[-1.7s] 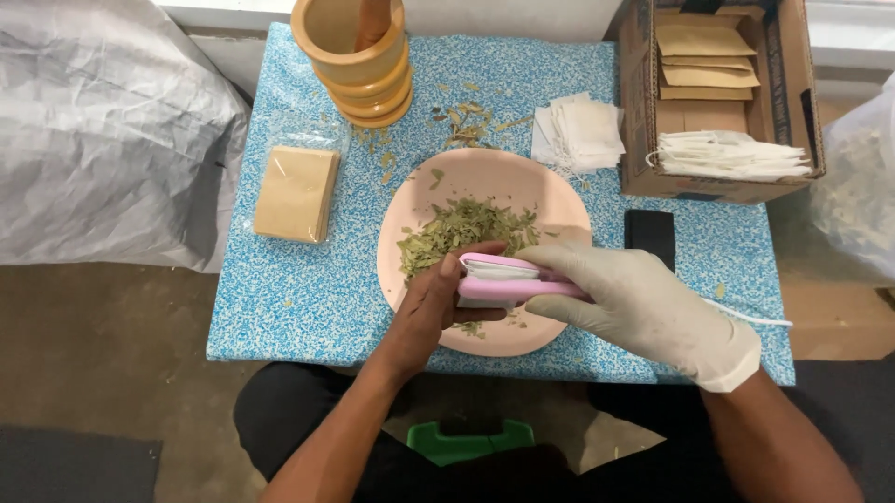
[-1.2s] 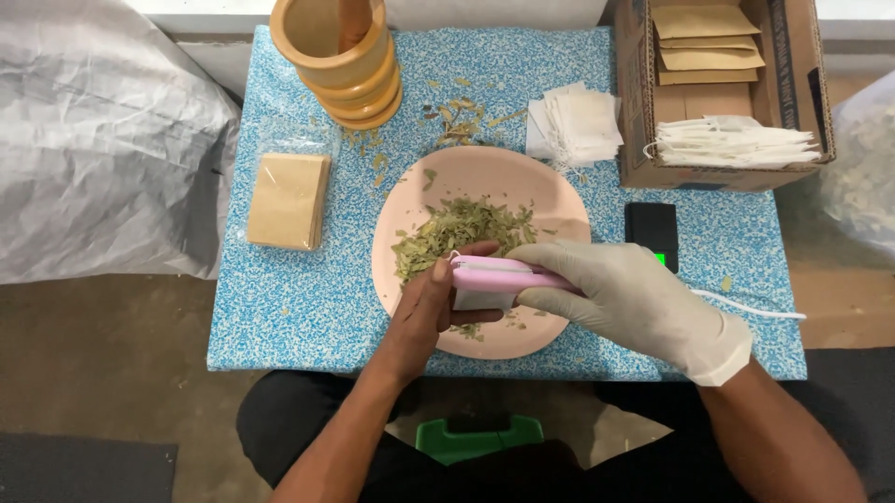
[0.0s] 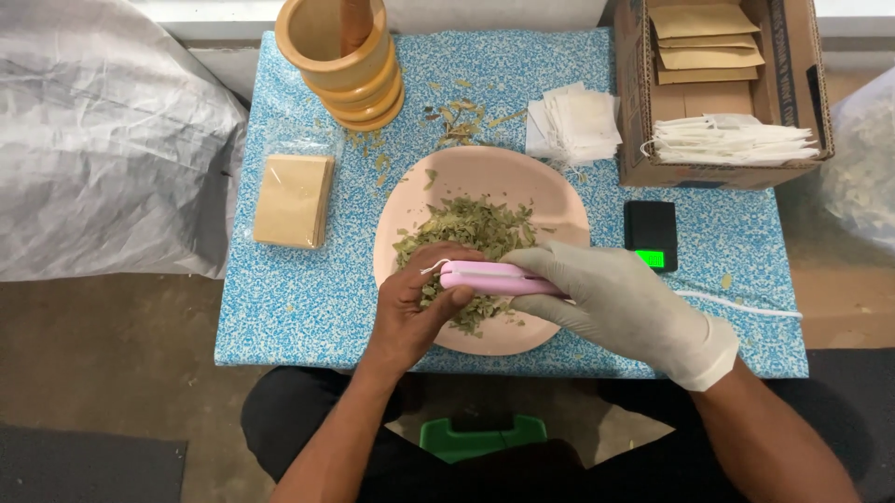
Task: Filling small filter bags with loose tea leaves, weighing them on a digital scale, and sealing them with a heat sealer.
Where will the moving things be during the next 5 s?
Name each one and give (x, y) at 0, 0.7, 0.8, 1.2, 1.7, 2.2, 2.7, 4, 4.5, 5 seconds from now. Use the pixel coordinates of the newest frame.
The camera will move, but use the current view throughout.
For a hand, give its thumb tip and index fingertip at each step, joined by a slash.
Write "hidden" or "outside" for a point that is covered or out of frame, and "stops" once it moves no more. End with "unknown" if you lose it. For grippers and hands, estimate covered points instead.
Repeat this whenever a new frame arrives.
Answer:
pink heat sealer: (509, 279) (506, 279) (506, 277) (511, 262) (506, 266) (501, 269) stops
left hand: (472, 288)/(479, 260) (470, 287)/(479, 259) (467, 284)/(480, 255) (462, 277)/(461, 240) (455, 272)/(460, 260) (460, 273)/(462, 255) (454, 265)/(459, 260) (461, 269)/(465, 256) (459, 268)/(465, 258) (465, 266)/(472, 257)
right hand: (515, 304)/(507, 268) (511, 301)/(501, 269) (512, 299)/(503, 265) (521, 286)/(507, 248) (517, 291)/(504, 255) (513, 292)/(496, 253) (504, 289)/(492, 238) stops

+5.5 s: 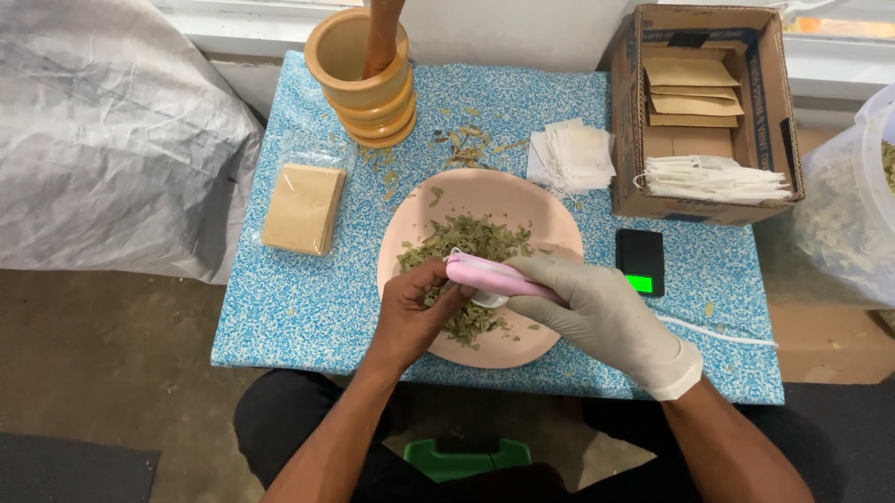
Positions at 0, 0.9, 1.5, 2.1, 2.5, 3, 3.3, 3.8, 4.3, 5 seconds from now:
pink heat sealer: (506, 279) (567, 292) (727, 275) (711, 274) (721, 289) stops
white filter tea bag: (485, 295) (477, 283) (441, 265) (450, 268) (466, 275) (477, 293) (473, 298) (503, 260) (744, 109) (709, 171)
left hand: (469, 283)/(473, 278) (473, 286)/(473, 283) (434, 269)/(431, 272) (443, 268)/(443, 272) (456, 276)/(458, 281) (478, 307)/(487, 293) (469, 299)/(474, 292) (458, 288)/(466, 264) (449, 278)/(456, 265) (449, 278)/(458, 266)
right hand: (504, 301)/(496, 253) (535, 319)/(530, 251) (711, 294)/(738, 261) (694, 294)/(729, 288) (723, 277)/(715, 261) (463, 311)/(445, 278) (472, 290)/(454, 275) (521, 253)/(509, 242) (747, 103)/(741, 113) (724, 152)/(698, 161)

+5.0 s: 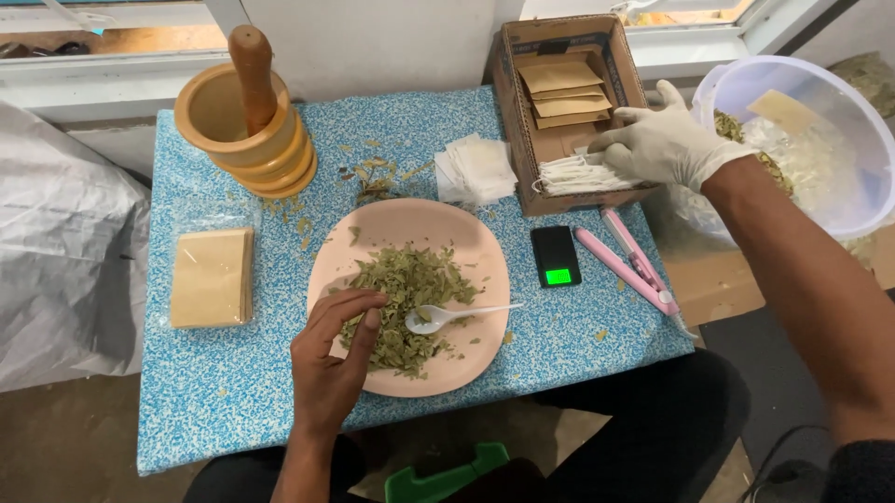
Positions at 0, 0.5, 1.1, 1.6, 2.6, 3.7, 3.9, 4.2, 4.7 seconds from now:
white filter tea bag: hidden hidden hidden hidden (478, 166) (421, 290) (414, 292) (424, 297) (415, 295)
left hand: (378, 316)/(385, 302) (378, 318)/(384, 302) (375, 319)/(382, 304) (363, 319)/(381, 303) (336, 265)/(337, 255) (414, 292)/(416, 273) (409, 291)/(423, 275) (421, 291)/(426, 261) (429, 312)/(412, 246)
right hand: (602, 141)/(584, 150) (582, 134)/(612, 158) (584, 127)/(606, 156) (536, 120)/(536, 126) (490, 156)/(506, 166) (459, 283)/(440, 259) (444, 311)/(425, 277) (438, 314)/(426, 283) (439, 293)/(422, 286)

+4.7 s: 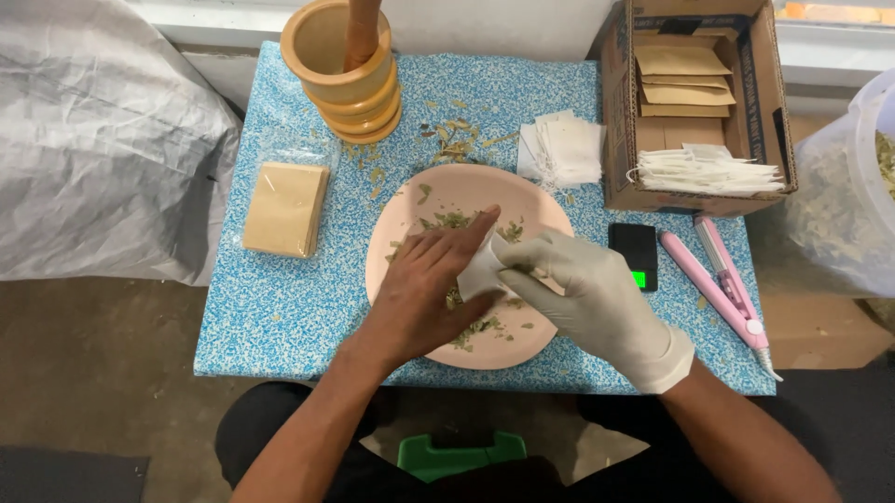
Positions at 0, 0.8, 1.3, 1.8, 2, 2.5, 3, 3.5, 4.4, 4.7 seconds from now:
white filter tea bag: (482, 268) (395, 227) stops
left hand: (492, 290)/(492, 216) (398, 243)/(400, 179) (406, 244)/(405, 181) (406, 246)/(405, 182) (408, 244)/(404, 178) (409, 245)/(406, 182) (400, 246)/(396, 182) (400, 250)/(394, 183) (401, 252)/(392, 181) (407, 252)/(397, 186)
right hand: (508, 272)/(492, 261) (525, 309)/(545, 295) (519, 296)/(531, 303) (505, 269)/(495, 264) (505, 268)/(501, 265) (508, 260)/(517, 250) (507, 252)/(514, 246) (480, 171)/(494, 165) (512, 272)/(523, 266) (506, 314)/(518, 294)

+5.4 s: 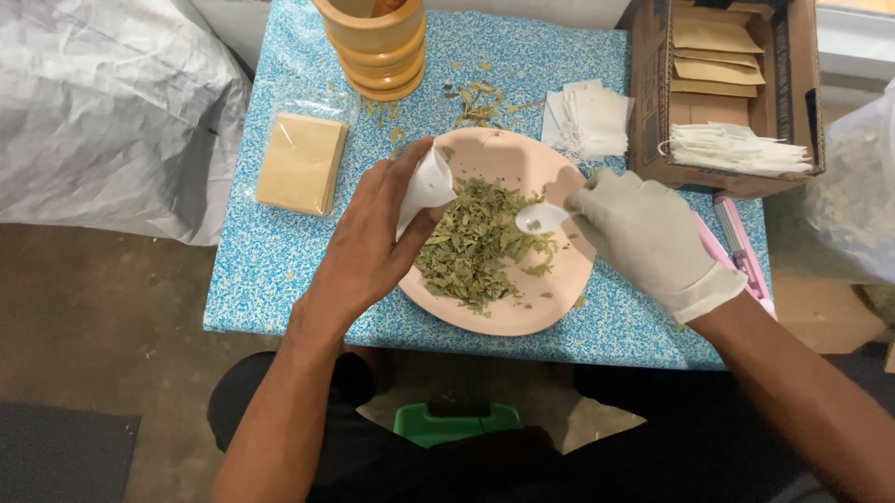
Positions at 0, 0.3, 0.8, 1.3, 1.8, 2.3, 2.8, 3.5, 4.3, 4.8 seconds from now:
white plastic spoon: (557, 215) (526, 269) (502, 269) (502, 269) (502, 269) (502, 269) (502, 269) (502, 269) (502, 269) (529, 270)
right hand: (581, 214)/(588, 220) (546, 270)/(545, 262) (486, 230)/(469, 228) (514, 219)/(510, 231) (475, 231)/(471, 225) (485, 223)/(490, 217) (450, 254)/(456, 239) (491, 181)/(503, 174) (509, 100)/(500, 117) (556, 269)/(566, 251)

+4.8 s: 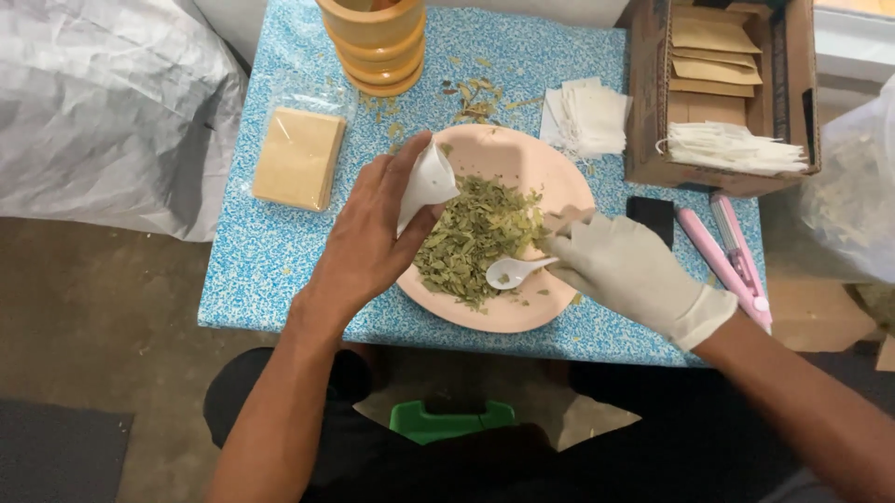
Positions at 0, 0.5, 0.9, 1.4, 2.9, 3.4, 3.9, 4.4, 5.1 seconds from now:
white filter tea bag: (428, 182) (430, 182) (430, 183) (434, 186) (503, 244) (489, 234) (435, 192) (429, 191) (427, 191)
white plastic spoon: (529, 267) (550, 277) (534, 296) (523, 265) (565, 236) (532, 228) (551, 309) (544, 287) (559, 256)
left hand: (436, 207)/(427, 135) (438, 207)/(433, 141) (439, 207)/(434, 139) (442, 210)/(437, 140) (499, 268)/(507, 201) (479, 263)/(496, 192) (447, 217)/(434, 134) stops
right hand: (554, 268)/(563, 250) (576, 283)/(558, 272) (553, 297)/(562, 301) (533, 275)/(540, 264) (581, 216)/(578, 219) (625, 208)/(587, 218) (576, 299)/(570, 295) (561, 285)/(560, 285) (580, 260)/(574, 251)

